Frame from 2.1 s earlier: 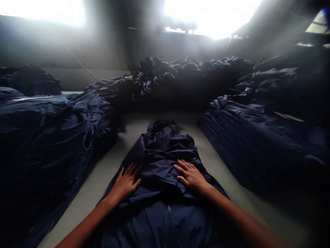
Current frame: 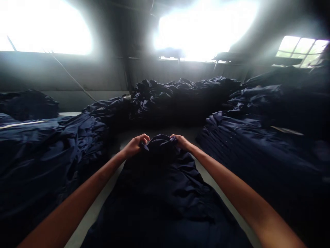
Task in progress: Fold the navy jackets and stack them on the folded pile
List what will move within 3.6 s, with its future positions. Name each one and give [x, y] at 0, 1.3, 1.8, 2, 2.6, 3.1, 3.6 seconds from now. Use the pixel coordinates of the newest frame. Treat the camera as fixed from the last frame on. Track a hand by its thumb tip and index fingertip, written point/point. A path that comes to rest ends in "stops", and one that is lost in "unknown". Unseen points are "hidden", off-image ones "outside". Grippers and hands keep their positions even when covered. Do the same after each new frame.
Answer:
navy jacket: [161, 193] [162, 232] [157, 233] [159, 216] [166, 227] [159, 219] [156, 209]
left hand: [146, 148]/[150, 142] [144, 201]/[146, 176] [141, 173]/[147, 167] [142, 154]/[145, 149] [130, 230]/[140, 208] [138, 181]/[147, 178] [118, 231]/[141, 207]
right hand: [171, 144]/[170, 140] [180, 199]/[171, 176] [175, 165]/[174, 164] [180, 152]/[176, 150] [193, 229]/[183, 199] [182, 178]/[177, 178] [201, 216]/[186, 212]

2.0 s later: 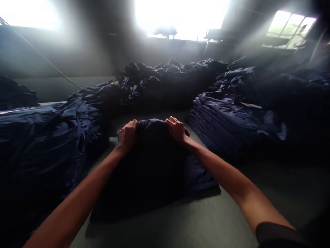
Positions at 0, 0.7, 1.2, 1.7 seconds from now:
navy jacket: [154, 169] [159, 173] [155, 172] [152, 164]
left hand: [136, 128]/[139, 126] [134, 177]/[140, 166] [136, 150]/[143, 148] [126, 179]/[140, 166]
right hand: [168, 125]/[165, 125] [177, 172]/[171, 156] [170, 146]/[167, 147] [182, 164]/[173, 164]

